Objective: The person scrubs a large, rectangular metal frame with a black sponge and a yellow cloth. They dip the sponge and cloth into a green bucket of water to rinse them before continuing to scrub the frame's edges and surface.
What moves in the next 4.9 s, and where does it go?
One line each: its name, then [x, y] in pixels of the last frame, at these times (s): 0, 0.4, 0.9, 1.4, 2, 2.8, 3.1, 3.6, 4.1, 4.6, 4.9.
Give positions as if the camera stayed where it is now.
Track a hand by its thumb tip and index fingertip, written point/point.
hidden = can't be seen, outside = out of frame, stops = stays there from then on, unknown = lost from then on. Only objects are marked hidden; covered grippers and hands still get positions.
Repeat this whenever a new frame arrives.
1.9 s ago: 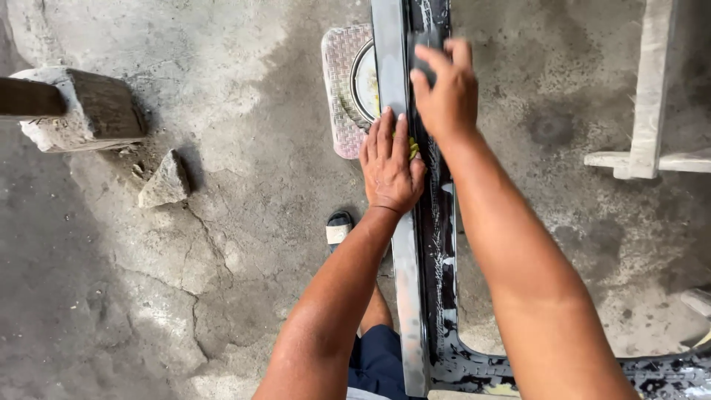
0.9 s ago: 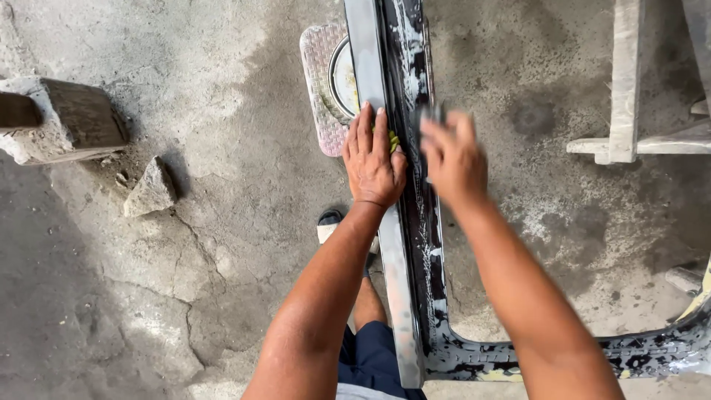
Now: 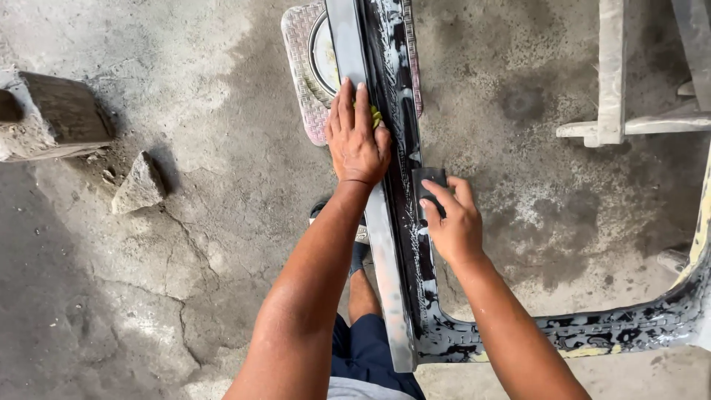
black sanding sponge: [429, 190] [423, 135] [403, 99] [419, 239] [492, 356] outside outside outside outside outside outside
yellow and black cloth: [371, 116] [370, 116] [352, 133] [348, 218] [462, 334] outside outside outside outside outside outside
left hand: [380, 126]/[360, 85] [380, 126]/[360, 84] [385, 150]/[373, 110] [391, 250]/[408, 224] [485, 328]/[501, 313] outside outside outside outside outside outside
right hand: [424, 196]/[424, 175] [414, 150]/[416, 128] [396, 119]/[398, 97] [415, 249]/[422, 231] [499, 371]/[507, 334] outside outside outside outside outside outside

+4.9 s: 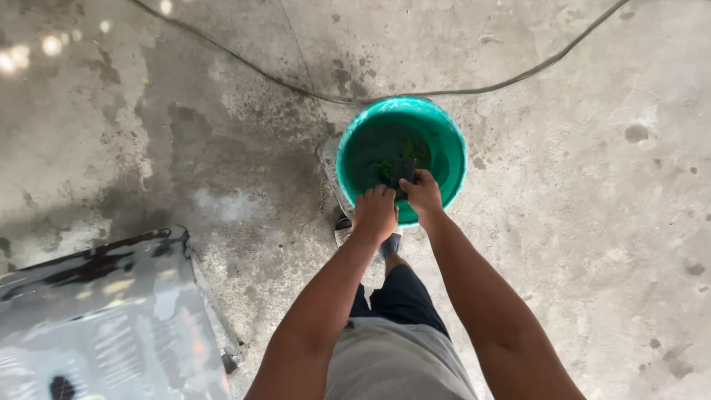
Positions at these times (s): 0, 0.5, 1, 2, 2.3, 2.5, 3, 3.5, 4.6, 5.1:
black sanding sponge: [404, 176] [398, 191] [394, 191] [387, 191] [377, 191] [374, 186] [402, 171] [379, 182] [406, 200] [294, 203]
yellow and black cloth: [398, 159] [398, 159] hidden hidden hidden [403, 195] [412, 171] [407, 197] [420, 196] [294, 196]
left hand: [396, 206]/[390, 192] [365, 250]/[363, 250] [384, 214]/[383, 196] [398, 193]/[389, 196] [384, 191]/[374, 186] [379, 183]/[369, 181] [407, 174]/[407, 164] [385, 185]/[379, 180] [413, 206]/[411, 196] [295, 203]/[298, 189]
right hand: [402, 178]/[408, 173] [399, 194]/[403, 188] [405, 207]/[411, 200] [402, 215]/[403, 209] [409, 216]/[413, 209] [413, 213]/[416, 203] [413, 164]/[411, 158] [411, 179]/[415, 174] [429, 183]/[420, 185] [284, 198]/[288, 184]

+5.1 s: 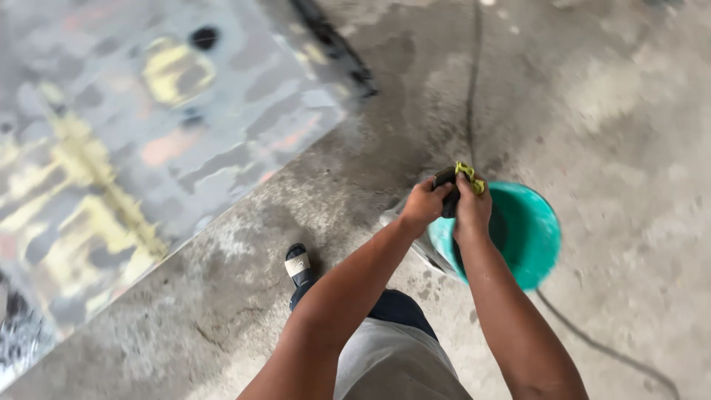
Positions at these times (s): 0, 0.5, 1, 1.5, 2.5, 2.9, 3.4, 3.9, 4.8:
black sanding sponge: [446, 183] [266, 145] [179, 206] [168, 219] [114, 237] [97, 195] [84, 168] [60, 149] [80, 163]
yellow and black cloth: [468, 180] [290, 123] [214, 195] [122, 134] [123, 190] [96, 113] [93, 122] [86, 125] [85, 125]
left hand: [450, 184]/[455, 179] [272, 150]/[263, 141] [190, 210]/[163, 200] [178, 225]/[150, 217] [123, 240]/[103, 235] [104, 194]/[89, 191] [95, 167]/[79, 164] [70, 148]/[52, 145] [93, 164]/[77, 160]
right hand: [463, 175]/[466, 171] [291, 136]/[287, 107] [219, 207]/[190, 195] [135, 150]/[110, 127] [128, 193]/[119, 186] [109, 137]/[85, 113] [100, 142]/[82, 114] [100, 153]/[75, 126] [103, 152]/[77, 125]

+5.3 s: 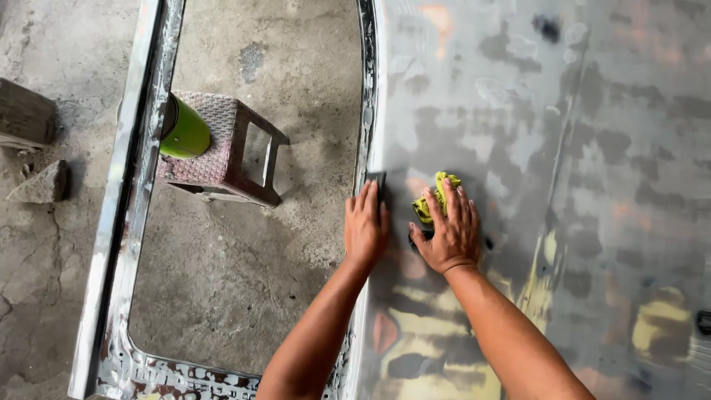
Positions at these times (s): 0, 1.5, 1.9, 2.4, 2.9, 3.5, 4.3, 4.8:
black sanding sponge: [375, 188] [352, 194] [341, 205] [371, 178] [368, 169] [378, 159] [374, 213] [366, 275]
yellow and black cloth: [435, 199] [437, 199] [438, 200] [439, 200] [439, 197] [442, 196] [441, 201] [417, 172]
left hand: [382, 204]/[373, 182] [346, 195]/[350, 184] [343, 212]/[334, 192] [368, 186]/[361, 173] [368, 177]/[354, 152] [376, 172]/[369, 150] [373, 218]/[369, 202] [364, 284]/[359, 262]
right hand: [414, 226]/[427, 188] [411, 226]/[428, 189] [413, 226]/[430, 189] [414, 225]/[431, 188] [415, 224]/[432, 187] [416, 226]/[432, 187] [416, 227]/[433, 189] [402, 192]/[408, 164]

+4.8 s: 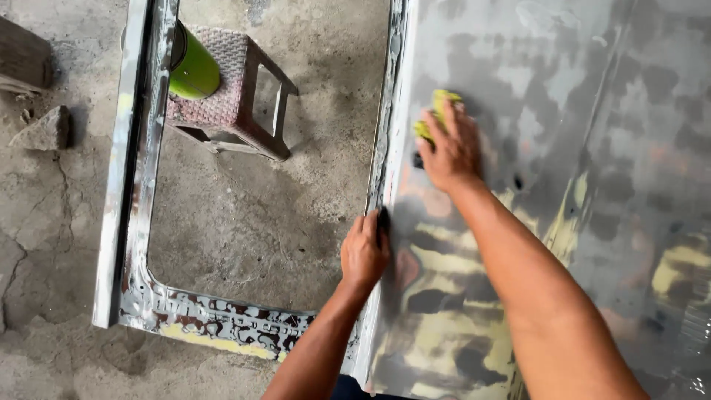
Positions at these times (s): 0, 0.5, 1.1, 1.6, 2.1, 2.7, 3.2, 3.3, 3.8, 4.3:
black sanding sponge: [382, 222] [386, 216] [393, 160] [391, 171] [380, 223] [397, 200] [391, 212] [393, 197] [393, 189] [392, 198]
yellow and black cloth: [437, 118] [455, 135] [469, 156] [466, 156] [464, 150] [437, 209] stops
left hand: [380, 231]/[376, 210] [384, 223]/[381, 205] [393, 177]/[388, 159] [390, 186]/[384, 166] [380, 232]/[375, 215] [391, 209]/[391, 196] [391, 217]/[387, 201] [391, 213]/[386, 196] [393, 203]/[388, 189] [391, 206]/[386, 190]
right hand: [420, 140]/[428, 110] [443, 156]/[449, 130] [444, 177]/[466, 142] [445, 178]/[466, 143] [442, 172]/[464, 137] [413, 237]/[427, 200] stops

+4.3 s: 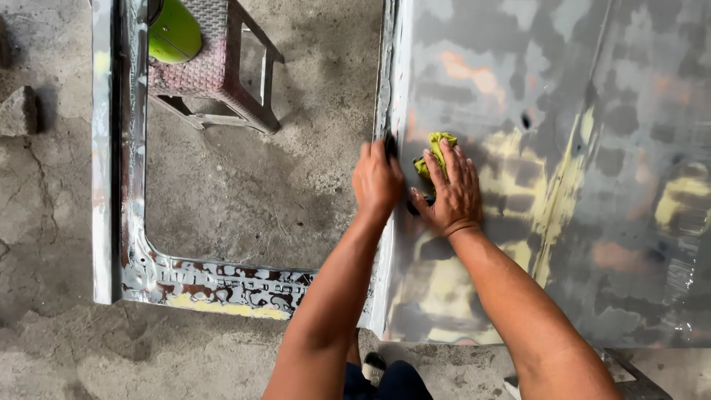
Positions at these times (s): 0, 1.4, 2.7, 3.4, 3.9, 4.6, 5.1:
black sanding sponge: [390, 149] [379, 199] [366, 169] [370, 144] [369, 157] [367, 222] [370, 210]
left hand: [390, 157]/[383, 141] [372, 202]/[374, 184] [369, 169]/[359, 164] [371, 148]/[359, 141] [371, 159]/[358, 153] [366, 225]/[354, 215] [369, 213]/[357, 202]

